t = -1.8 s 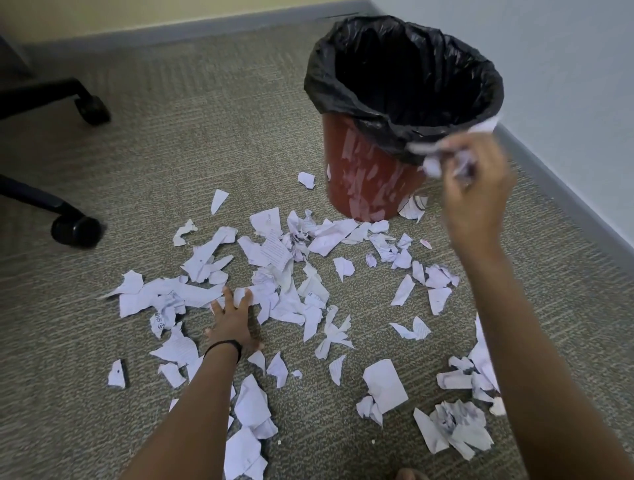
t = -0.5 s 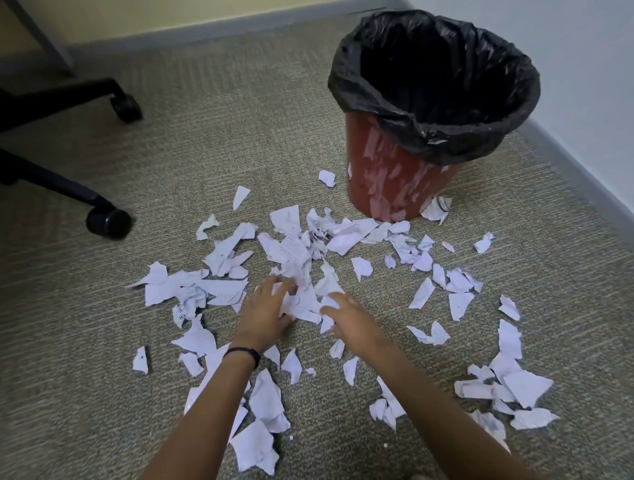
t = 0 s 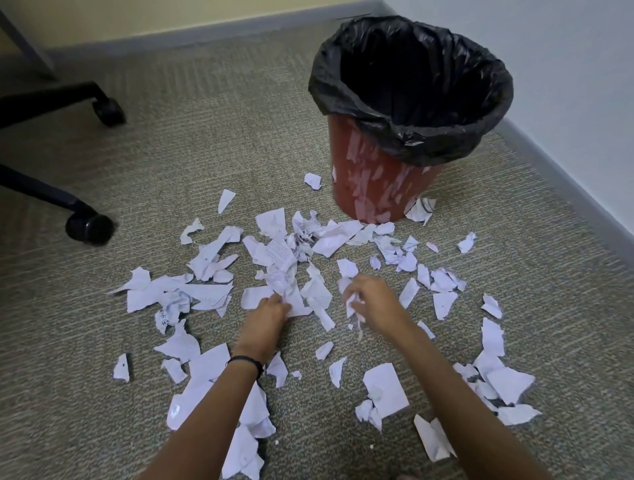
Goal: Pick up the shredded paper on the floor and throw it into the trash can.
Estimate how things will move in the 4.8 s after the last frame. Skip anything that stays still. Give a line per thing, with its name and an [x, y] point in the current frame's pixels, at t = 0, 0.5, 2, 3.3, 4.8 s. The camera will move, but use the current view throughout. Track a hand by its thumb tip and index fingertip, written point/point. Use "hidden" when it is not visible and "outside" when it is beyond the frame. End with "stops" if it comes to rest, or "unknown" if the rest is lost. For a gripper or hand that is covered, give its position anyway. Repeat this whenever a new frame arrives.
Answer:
handful of white paper scraps: [354, 302] [463, 58] hidden hidden hidden
left hand: [277, 313]/[286, 306] [266, 316]/[281, 308] [361, 112]/[351, 63] [277, 299]/[279, 254] [283, 306]/[289, 267]
right hand: [353, 300]/[344, 298] [459, 52]/[452, 47] [422, 348]/[413, 311] [432, 220]/[420, 204] [400, 250]/[386, 239]

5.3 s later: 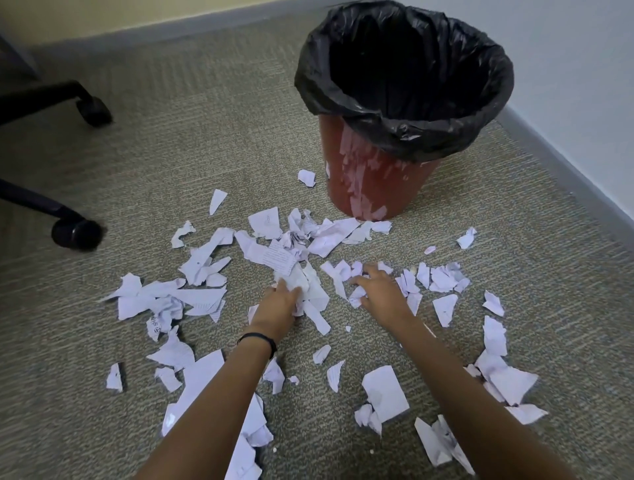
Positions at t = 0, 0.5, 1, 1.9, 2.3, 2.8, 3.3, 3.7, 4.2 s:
small bunch of paper scraps: [357, 282] [379, 214] hidden hidden hidden hidden hidden hidden hidden
bunch of torn paper pieces: [287, 282] [282, 291] [310, 184] hidden hidden hidden hidden hidden hidden
handful of white paper scraps: [410, 284] [410, 284] [410, 284] [410, 284] [410, 284] [394, 298] [448, 77] hidden hidden
bunch of large paper pieces: [198, 381] [198, 381] [198, 381] [198, 381] [198, 381] [198, 381] [198, 381] [198, 381] [192, 407]
handful of white paper scraps: hidden hidden hidden hidden hidden hidden hidden [321, 291] [316, 306]
left hand: [284, 305]/[297, 284] [276, 307]/[281, 302] [310, 197]/[312, 186] [400, 104]/[424, 66] [257, 293]/[248, 243] [251, 352]/[238, 293] [253, 352]/[239, 294] [234, 338]/[237, 310] [214, 392]/[224, 357]
right hand: [364, 294]/[352, 276] [387, 215]/[377, 190] [469, 166]/[462, 137] [415, 323]/[420, 278] [415, 319]/[405, 270] [405, 299]/[395, 297] [425, 94]/[425, 65] [394, 233]/[383, 217] [332, 319]/[316, 297]

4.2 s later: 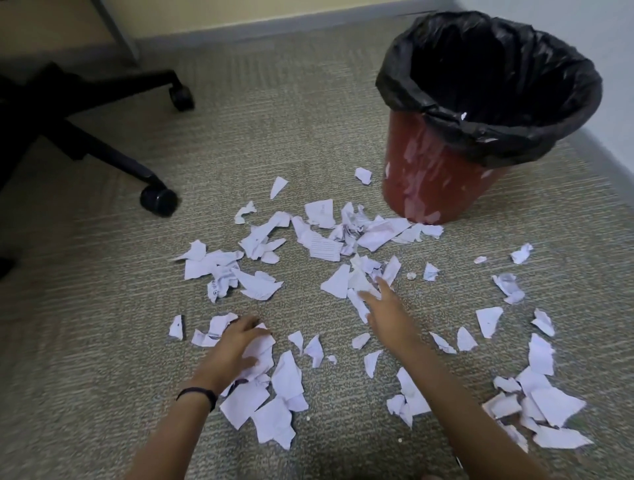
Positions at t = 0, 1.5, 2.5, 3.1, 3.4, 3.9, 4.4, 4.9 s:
bunch of large paper pieces: [255, 354] [273, 359] [494, 51] hidden hidden hidden hidden hidden
handful of white paper scraps: [365, 292] [368, 311] [544, 108] hidden hidden hidden hidden hidden
handful of white paper scraps: [545, 388] [545, 388] [545, 388] [545, 388] [545, 388] [509, 375] [458, 358] [484, 348]
left hand: [258, 357]/[270, 328] [269, 362]/[280, 362] [516, 20]/[461, 40] [432, 157]/[452, 143] [412, 310]/[415, 282] [373, 335]/[403, 314] [367, 328]/[386, 325] [376, 323]/[380, 325]
right hand: [374, 310]/[360, 287] [375, 306]/[362, 298] [548, 81]/[555, 78] [563, 225]/[555, 207] [541, 337]/[541, 327] [469, 376]/[502, 352] [454, 389]/[445, 354] [467, 344]/[468, 332]

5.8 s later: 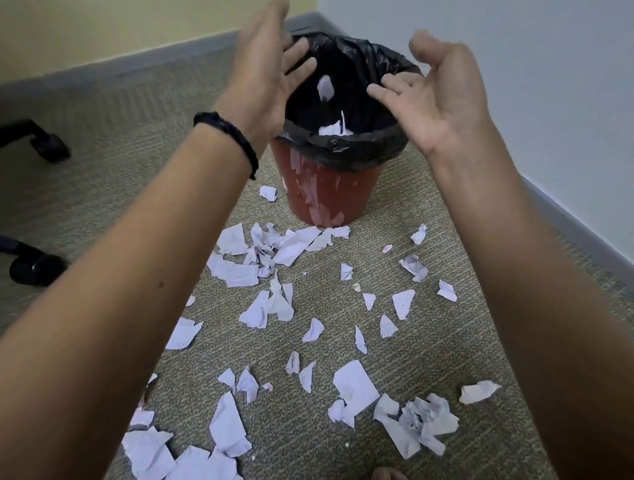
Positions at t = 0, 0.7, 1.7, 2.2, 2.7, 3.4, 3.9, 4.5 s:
large rectangular paper piece: [356, 386] [356, 386] [343, 384] [348, 383] [384, 208] hidden hidden hidden
small white paper scrap: [306, 376] [306, 376] [311, 375] [307, 375] [278, 211] hidden hidden hidden
wad of crumpled paper scraps: [428, 418] [428, 418] [428, 418] [428, 418] [428, 418] [428, 418] [428, 418] [410, 388]
left hand: [289, 13]/[288, 17] [324, 335]/[329, 309] [301, 410]/[306, 384] [295, 382]/[297, 393] [279, 215]/[281, 218] [282, 127]/[291, 111] [302, 335]/[299, 292] [267, 353]/[265, 301]
right hand: [397, 56]/[385, 51] [361, 331]/[369, 303] [349, 410]/[331, 384] [353, 408]/[344, 402] [376, 202]/[375, 190] [426, 174]/[437, 138] [403, 411]/[407, 365] [394, 367]/[389, 368]

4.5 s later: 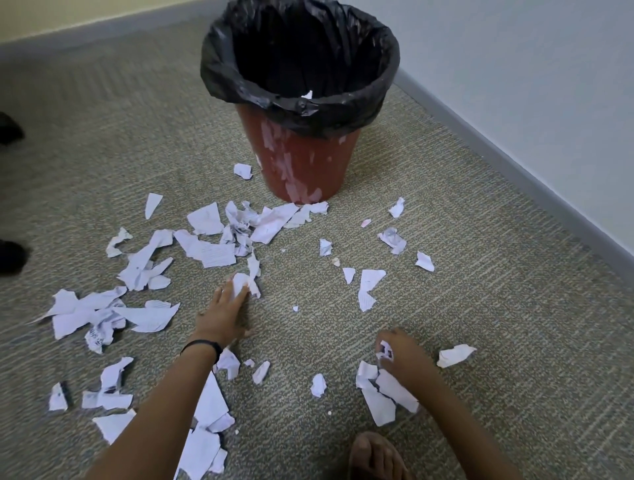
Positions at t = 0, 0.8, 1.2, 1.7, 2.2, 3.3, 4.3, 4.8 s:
wad of crumpled paper scraps: [387, 352] [347, 363] [353, 119] hidden hidden hidden hidden hidden
small crumpled paper scrap: [228, 363] [227, 369] [241, 172] hidden hidden hidden hidden hidden
bunch of large paper pieces: [211, 406] [211, 406] [211, 406] [211, 406] [211, 406] [201, 402] [243, 5] hidden
small white paper scraps: [318, 385] [318, 385] [318, 385] [318, 385] [318, 385] [238, 367] [295, 36] hidden
left hand: [248, 331]/[244, 279] [224, 386]/[240, 380] [244, 167]/[244, 163] outside [182, 354]/[181, 325] [193, 468]/[215, 421] outside/[212, 2] [213, 217]/[211, 203]
right hand: [374, 336]/[369, 337] [341, 369]/[341, 356] [356, 114]/[356, 113] [340, 28]/[326, 10] [290, 366]/[307, 324] [262, 373]/[228, 364] [290, 2]/[306, 3] [257, 285]/[242, 276]

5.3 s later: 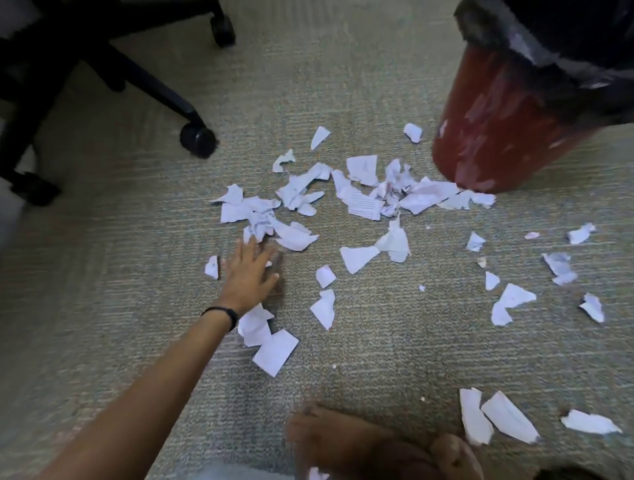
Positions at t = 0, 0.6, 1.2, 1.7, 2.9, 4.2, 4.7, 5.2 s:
bunch of torn paper pieces: [254, 325] [254, 325] [260, 323] [313, 256] hidden hidden hidden hidden
torn white paper pieces: [324, 309] [324, 309] [352, 312] [465, 263] hidden hidden hidden hidden
broad white paper piece: [509, 417] [509, 417] [509, 417] [509, 417] [509, 417] outside hidden hidden
left hand: [276, 272]/[272, 242] [262, 279]/[246, 250] [251, 344]/[277, 316] [298, 252]/[321, 237] [416, 281]/[417, 231] [541, 80]/[579, 10] [371, 197]/[381, 158] [350, 270]/[338, 222]
right hand: [309, 434]/[315, 452] [335, 306]/[340, 272] [366, 320]/[346, 310] [451, 239]/[443, 238] [497, 380]/[514, 351] outside [619, 300]/[624, 284] [510, 298]/[535, 275]

